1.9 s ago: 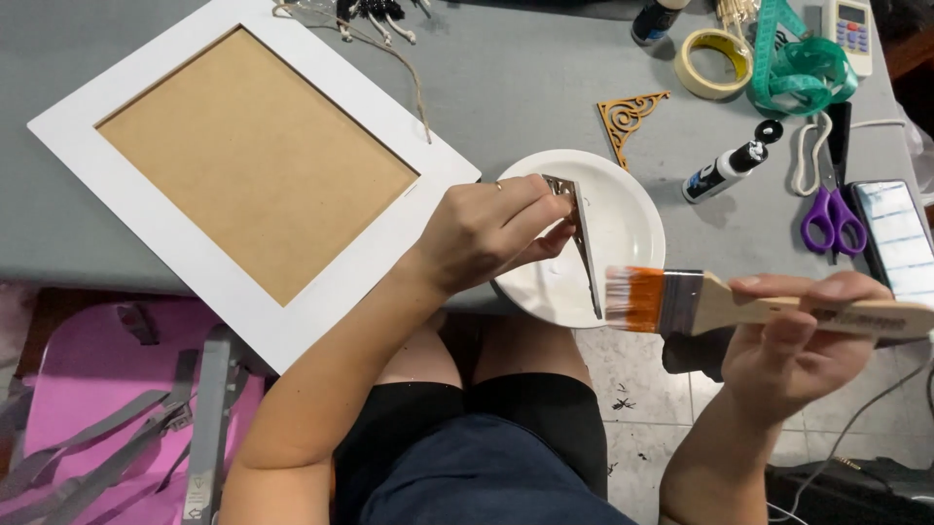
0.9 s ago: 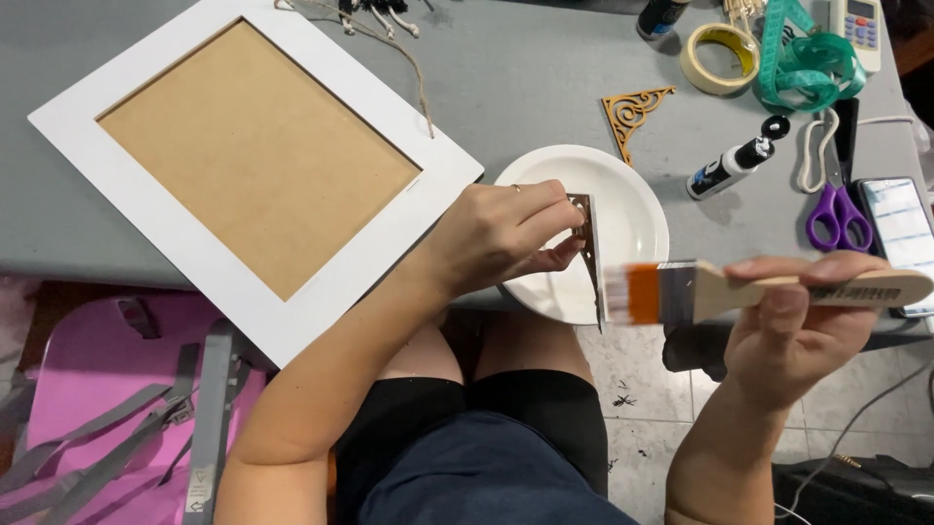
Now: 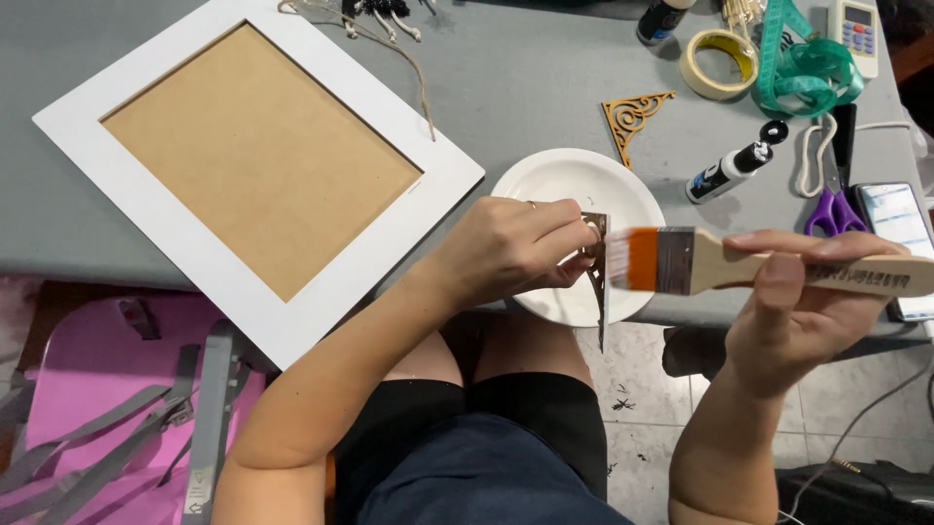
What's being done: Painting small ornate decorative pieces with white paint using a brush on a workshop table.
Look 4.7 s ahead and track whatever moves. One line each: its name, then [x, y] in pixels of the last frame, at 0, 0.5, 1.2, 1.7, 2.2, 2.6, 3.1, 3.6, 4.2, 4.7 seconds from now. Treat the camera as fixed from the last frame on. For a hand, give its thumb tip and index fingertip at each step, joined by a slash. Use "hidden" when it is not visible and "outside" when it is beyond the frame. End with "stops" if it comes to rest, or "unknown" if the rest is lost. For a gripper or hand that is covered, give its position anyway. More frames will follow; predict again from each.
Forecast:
flat paintbrush with orange bristles and wooden handle: [746, 265] [758, 245] [758, 242] [744, 297] [749, 314] [772, 365] [659, 303] [805, 320] [783, 230] [816, 241]
white-painted ornate corner piece: [595, 255] [601, 260] [604, 264] [598, 260] [599, 262] [606, 241] [590, 225] [591, 232] [602, 284] [576, 259]
left hand: [581, 240]/[572, 242] [583, 242]/[561, 252] [577, 238]/[564, 255] [582, 241]/[577, 251] [579, 246]/[578, 254] [550, 197]/[565, 228] [545, 200]/[557, 223] [567, 217]/[568, 224] [585, 261]/[595, 269] [568, 276]/[567, 233]
right hand: [785, 249]/[826, 256] [801, 227]/[842, 236] [799, 222]/[839, 230] [778, 276]/[810, 282] [784, 300]/[814, 307] [806, 377]/[848, 396] [668, 308]/[699, 316] [866, 359]/[870, 316] [829, 225]/[852, 215] [877, 246]/[899, 240]

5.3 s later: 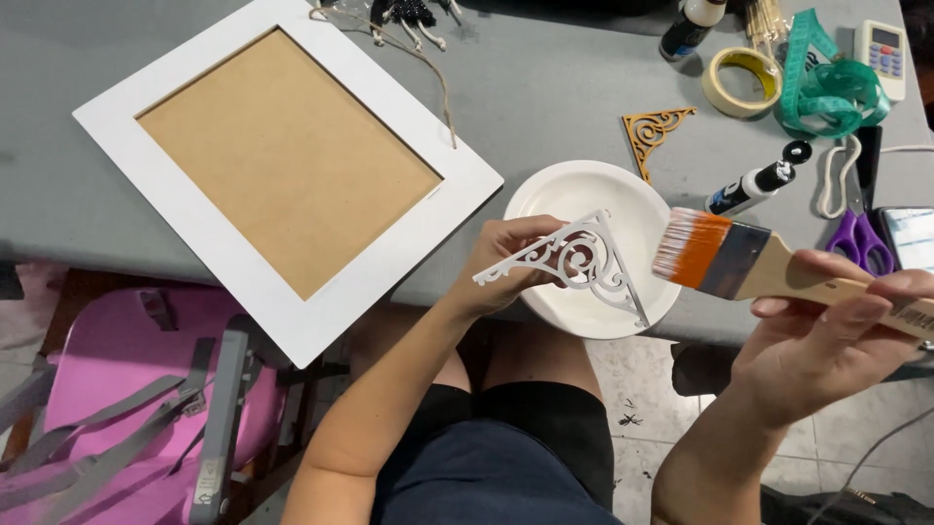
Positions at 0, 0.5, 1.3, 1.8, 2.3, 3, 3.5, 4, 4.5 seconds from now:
flat paintbrush with orange bristles and wooden handle: [803, 277] [684, 273] [710, 262] [658, 318] [682, 323] [641, 353] [642, 364] [658, 324] [705, 312]
white-painted ornate corner piece: [581, 255] [539, 278] [590, 268] [609, 248] [611, 238] [600, 227] [596, 227] [609, 230] [580, 252]
left hand: [565, 275]/[578, 238] [586, 269]/[556, 266] [590, 270]/[596, 249] [587, 262]/[593, 222] [585, 253]/[589, 215] [587, 249]/[581, 203] [580, 245]/[576, 202] [579, 252]/[581, 213] [579, 259]/[582, 225]
right hand: [879, 302]/[877, 280] [724, 270]/[756, 271] [750, 262]/[782, 262] [706, 331]/[729, 326] [748, 352]/[769, 337] [677, 404]/[711, 378] [678, 398]/[717, 395] [690, 366]/[688, 334] [755, 354]/[769, 338]

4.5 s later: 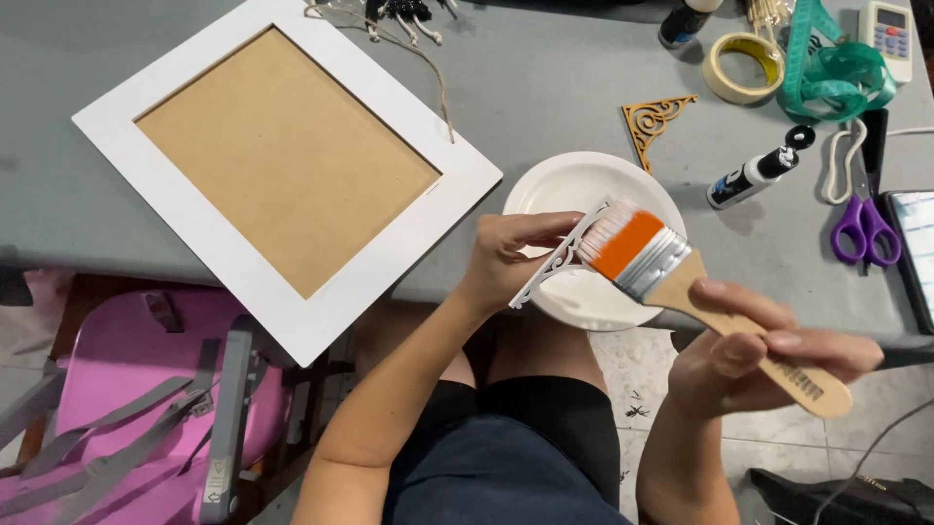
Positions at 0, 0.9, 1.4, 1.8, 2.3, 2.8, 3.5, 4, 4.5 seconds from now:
flat paintbrush with orange bristles and wooden handle: [705, 303] [761, 338] [783, 324] [806, 334] [763, 303] [672, 280] [689, 282] [686, 348] [697, 355]
white-painted ornate corner piece: [579, 245] [562, 242] [566, 257] [600, 300] [579, 299] [542, 309] [546, 306] [552, 313] [557, 314]
left hand: [579, 252]/[580, 218] [545, 255]/[550, 215] [558, 279]/[558, 241] [579, 332]/[590, 326] [556, 333]/[573, 324] [510, 344]/[539, 340] [530, 339]/[543, 331] [532, 349]/[549, 341] [536, 348]/[552, 340]
right hand: [756, 345]/[771, 328] [828, 340]/[848, 361] [858, 339]/[877, 348] [872, 345]/[857, 343] [810, 315]/[830, 319] [690, 283]/[702, 285] [704, 289]/[729, 289] [737, 364]/[750, 357] [748, 366]/[758, 366]

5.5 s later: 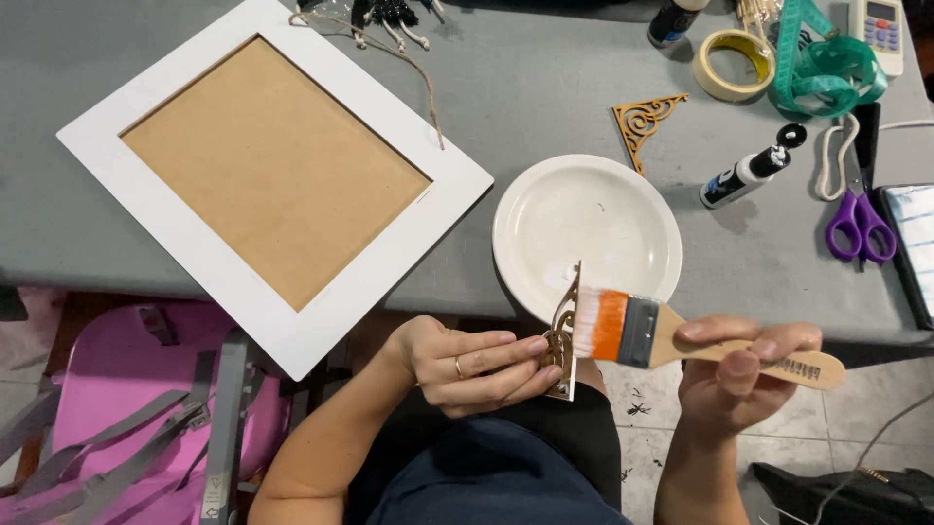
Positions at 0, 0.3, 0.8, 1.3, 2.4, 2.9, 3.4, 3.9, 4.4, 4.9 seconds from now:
flat paintbrush with orange bristles and wooden handle: [698, 343] [705, 324] [708, 323] [725, 316] [694, 396] [711, 327] [751, 298] [672, 299] [719, 307] [769, 307]
white-painted ornate corner piece: [562, 344] [567, 354] [572, 366] [575, 372] [573, 354] [578, 361] [546, 336] [531, 303] [531, 292] [519, 280]
left hand: [550, 373]/[556, 370] [540, 374]/[558, 380] [549, 387]/[561, 390] [548, 387]/[564, 394] [547, 380]/[564, 380] [555, 385]/[568, 386] [521, 335]/[540, 321] [534, 312]/[523, 278] [529, 306]/[516, 270] [513, 295]/[500, 264]
right hand: [748, 347]/[761, 347] [750, 330]/[765, 328] [755, 329]/[766, 327] [778, 312]/[783, 314] [746, 400]/[757, 401] [762, 339]/[767, 344] [803, 316]/[807, 318] [714, 321]/[735, 315] [767, 327]/[798, 328] [815, 327]/[841, 334]

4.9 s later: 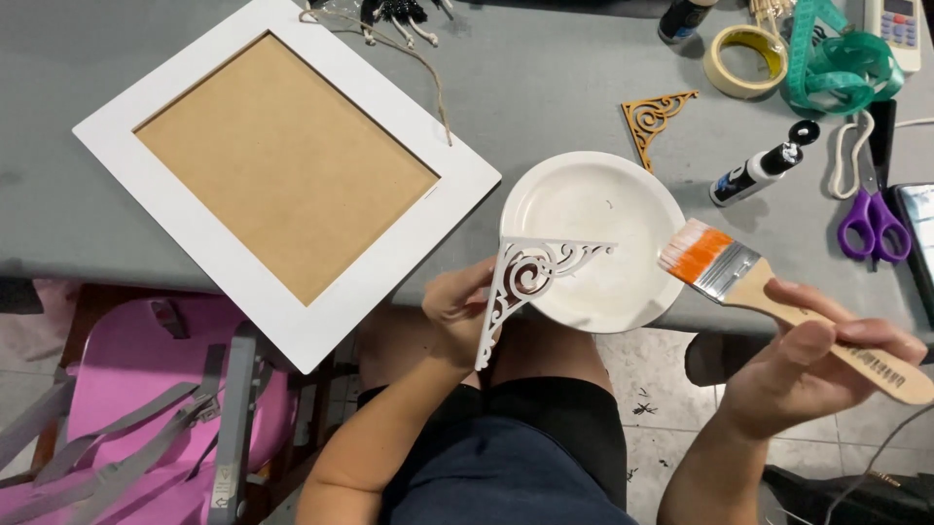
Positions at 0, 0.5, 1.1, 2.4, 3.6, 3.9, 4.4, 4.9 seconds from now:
flat paintbrush with orange bristles and wooden handle: [776, 302] [652, 367] [647, 373] [653, 359] [711, 328] [713, 314] [819, 301] [704, 247]
white-painted ornate corner piece: [524, 274] [538, 287] [529, 285] [538, 285] [552, 275] [553, 270] [529, 247] [553, 257]
left hand: [518, 289]/[505, 258] [541, 305]/[517, 273] [525, 297]/[506, 274] [533, 304]/[517, 273] [541, 293]/[538, 253] [543, 289]/[543, 246] [509, 269]/[528, 228] [525, 276]/[547, 230]
right hand: [822, 323]/[849, 330] [688, 430]/[686, 386] [672, 433]/[661, 385] [668, 412]/[665, 374] [747, 351]/[752, 333] [761, 350]/[749, 318] [837, 325]/[888, 316] [723, 220]/[762, 216]

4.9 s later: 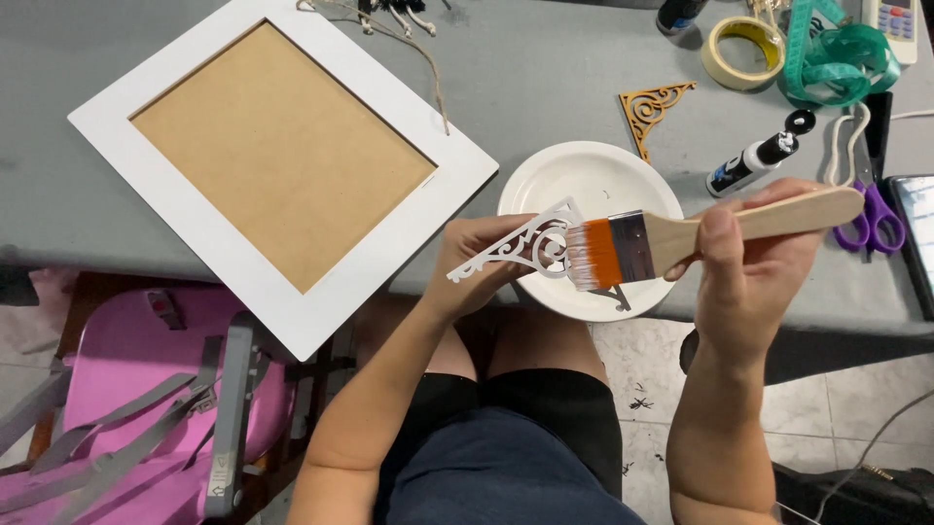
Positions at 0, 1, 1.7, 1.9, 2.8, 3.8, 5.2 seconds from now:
flat paintbrush with orange bristles and wooden handle: [700, 236] [764, 309] [734, 278] [733, 264] [765, 241] [787, 263] [803, 292]
white-painted ornate corner piece: [550, 246] [558, 244] [551, 253] [565, 245] [610, 159] [579, 172] [579, 172]
left hand: [522, 265]/[545, 220] [542, 258]/[544, 226] [538, 262]/[536, 239] [551, 259]/[548, 232] [596, 166]/[614, 137] [513, 103]/[535, 51] [660, 117]/[649, 37]
right hand: [719, 209]/[757, 205] [794, 303]/[835, 316] [767, 268]/[797, 278] [769, 260]/[835, 251] [799, 235]/[803, 243] [826, 260]/[838, 267] [843, 283]/[841, 293]

